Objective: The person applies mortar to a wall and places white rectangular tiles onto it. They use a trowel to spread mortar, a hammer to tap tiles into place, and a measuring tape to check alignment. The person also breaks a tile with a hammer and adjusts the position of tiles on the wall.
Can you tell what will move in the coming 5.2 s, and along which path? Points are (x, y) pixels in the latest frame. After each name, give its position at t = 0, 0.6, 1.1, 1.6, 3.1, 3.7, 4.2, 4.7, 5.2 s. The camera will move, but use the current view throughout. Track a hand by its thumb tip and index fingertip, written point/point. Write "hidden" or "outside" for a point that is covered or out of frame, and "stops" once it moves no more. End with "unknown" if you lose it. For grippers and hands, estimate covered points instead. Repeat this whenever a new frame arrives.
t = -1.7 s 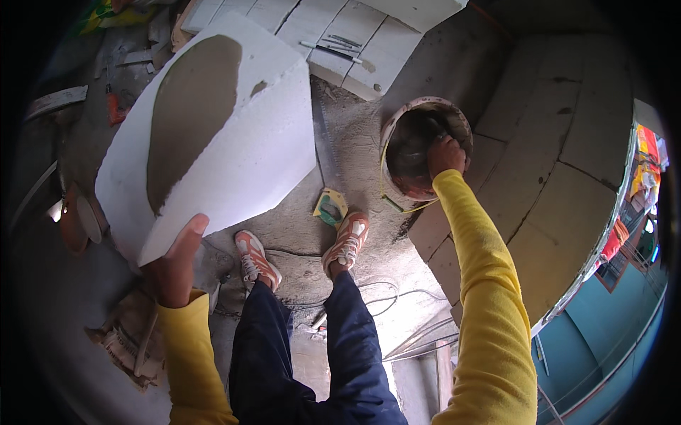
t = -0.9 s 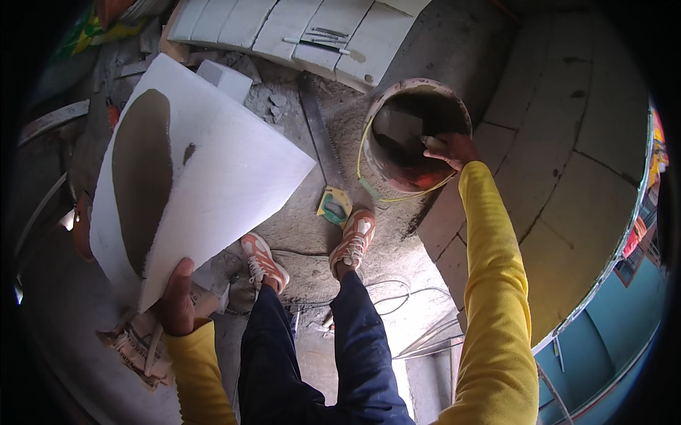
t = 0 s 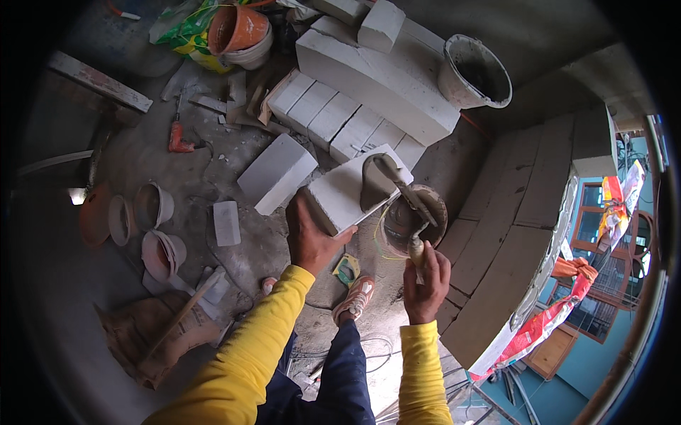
large white rectangular block: (356, 189) (346, 194) (356, 185) (333, 203) (337, 198) (324, 200) (317, 211) (324, 178) (347, 199)
mortar trowel with wooden handle: (413, 212) (399, 203) (344, 259) (403, 197) (403, 252) (411, 242) (404, 229) stops
left hand: (350, 229)/(302, 189) (342, 233)/(297, 194) (343, 226)/(301, 189) (326, 240)/(285, 194) (323, 239)/(282, 190) (313, 240)/(265, 207) (324, 264)/(274, 252) (294, 152)/(296, 156) (302, 225)/(313, 206)
right hand: (415, 265)/(427, 245) (410, 266)/(419, 239) (369, 317)/(371, 300) (424, 240)/(429, 217) (380, 304)/(387, 289) (406, 256)/(411, 255) (316, 262)/(350, 249) (311, 235)/(358, 232) (350, 284)/(415, 241)

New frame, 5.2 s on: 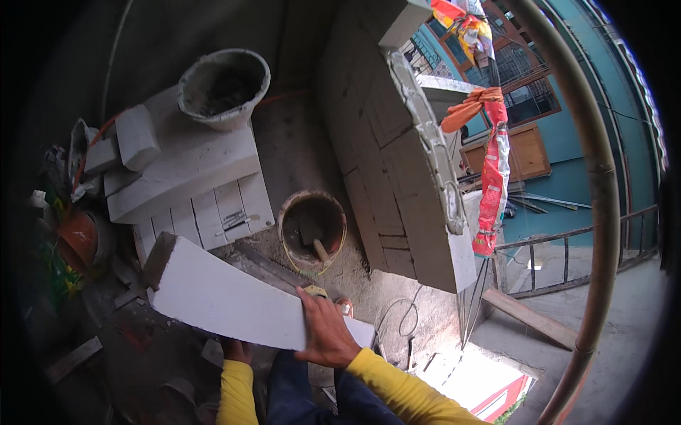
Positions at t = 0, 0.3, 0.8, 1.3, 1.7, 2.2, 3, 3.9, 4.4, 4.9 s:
large white rectangular block: (245, 297) (332, 277) (439, 222) (444, 183) (439, 148) (431, 132) (432, 124) (440, 120) (436, 126) (438, 110)
left hand: (247, 330)/(238, 314) (298, 323)/(309, 300) (429, 235)/(430, 240) (434, 175)/(433, 191) (426, 120)/(411, 145) (415, 106)/(398, 143) (413, 92)/(397, 131) unknown
right hand: (300, 351)/(304, 289) (415, 405)/(455, 322) (515, 319)/(545, 244) (521, 260)/(545, 197) (485, 183)/(510, 144) (466, 153)/(489, 117) (463, 139)/(483, 105) (464, 137)/(483, 101) (461, 141)/(483, 104) (463, 138)/(486, 110)

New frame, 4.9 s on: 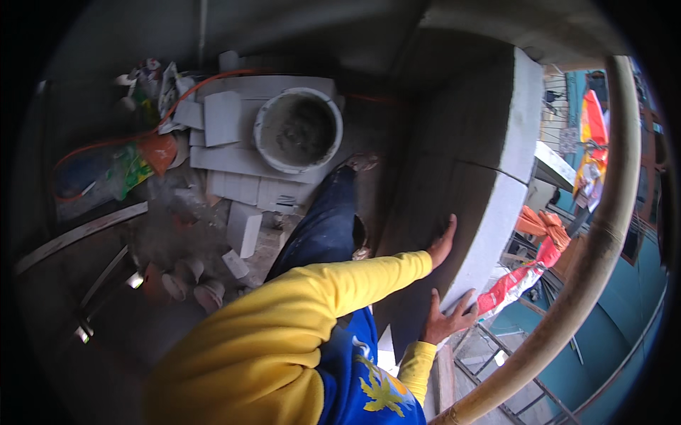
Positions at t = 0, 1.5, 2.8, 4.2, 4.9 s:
large white rectangular block: (476, 239) (435, 260) (434, 241) stops
hatchet with wooden handle: hidden (248, 351) (328, 348) (354, 333) (349, 331)
left hand: (456, 218)/(449, 223) (436, 291)/(462, 288) (454, 297)/(460, 268) (421, 283)/(435, 300) (422, 293)/(437, 311)
right hand: (437, 296)/(476, 294) (267, 276)/(269, 276) (324, 353)/(330, 351) (374, 352)/(372, 350) (368, 353)/(367, 349)

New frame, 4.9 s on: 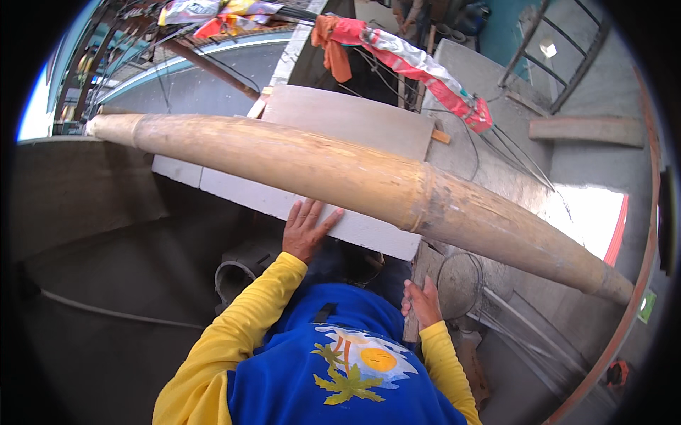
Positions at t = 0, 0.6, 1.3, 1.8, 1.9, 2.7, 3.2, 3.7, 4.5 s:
hatchet with wooden handle: (418, 287) (409, 249) (349, 207) (442, 268) (468, 291) (433, 288) (435, 294) (399, 290) (421, 298)
left hand: (325, 230)/(343, 212) (246, 182)/(250, 196) (249, 184)/(254, 187) (245, 185)/(254, 188) (245, 185)/(254, 187) (242, 187)/(251, 186) (237, 186)/(253, 188) (255, 186)/(261, 193) (252, 186)/(260, 196)
right hand: (410, 287)/(416, 282) (395, 288)/(404, 260) (350, 244)/(344, 213) (417, 306)/(429, 280) (437, 325)/(453, 304) (413, 283)/(416, 281) (423, 291)/(434, 287) (409, 299)/(418, 283) (424, 311)/(432, 301)

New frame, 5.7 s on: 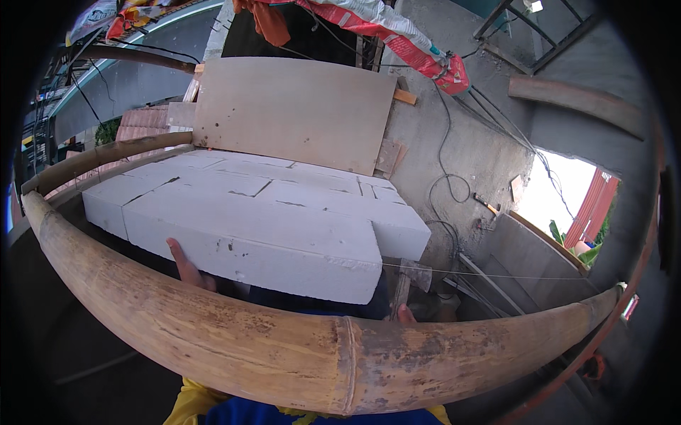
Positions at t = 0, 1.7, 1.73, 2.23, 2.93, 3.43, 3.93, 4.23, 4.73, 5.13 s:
hatchet with wooden handle: (404, 289) (383, 216) (377, 219) (393, 214) (380, 354) (410, 320) (389, 315) (385, 294) (372, 298) (224, 249)
left hand: (169, 241)/(189, 228) (297, 300)/(309, 253) (296, 301)/(309, 254) (293, 300)/(311, 253) (301, 284)/(298, 245) (278, 286)/(258, 247) (272, 267)/(262, 239) (275, 270)/(262, 239) (184, 247)/(165, 251) (215, 231)/(224, 225)
right hand: (407, 304)/(394, 308) (398, 238)/(402, 221) (396, 240)/(400, 222) (402, 244)/(405, 230) (387, 302)/(384, 299) (396, 339)/(408, 324) (381, 330)/(400, 314) (380, 323)/(393, 301) (370, 321)/(380, 298) (259, 279)/(239, 250)

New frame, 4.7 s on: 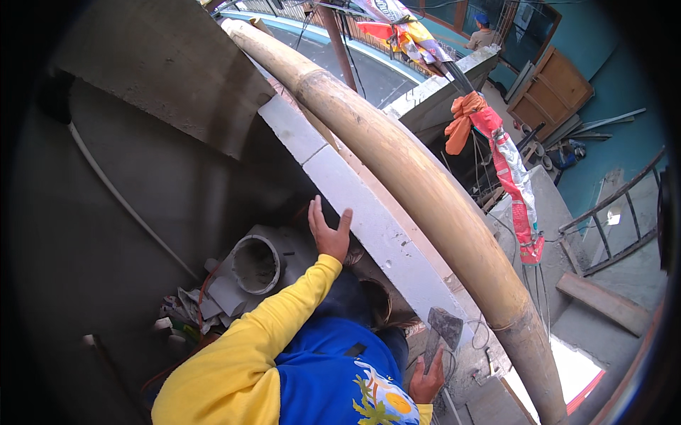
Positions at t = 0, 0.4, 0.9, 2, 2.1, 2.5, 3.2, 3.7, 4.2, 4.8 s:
hatchet with wooden handle: (435, 342) (396, 241) (346, 189) (436, 358) (439, 359) (443, 356) (440, 395) (438, 400) (433, 411) (446, 397)
left hand: (351, 215)/(319, 202) (376, 227)/(359, 230) (380, 231)/(366, 232) (374, 230)/(367, 230) (374, 230)/(366, 230) (375, 229)/(368, 228) (385, 271)/(381, 240) (399, 286)/(393, 257) (389, 273)/(386, 249) (386, 275)/(392, 255)
right hand: (419, 360)/(442, 344) (399, 276)/(410, 249) (365, 220)/(362, 193) (431, 356)/(432, 357) (436, 356)/(435, 359) (440, 349)/(440, 353) (439, 392)/(437, 393) (438, 395)/(435, 398) (432, 407)/(430, 408) (441, 394)/(440, 397)

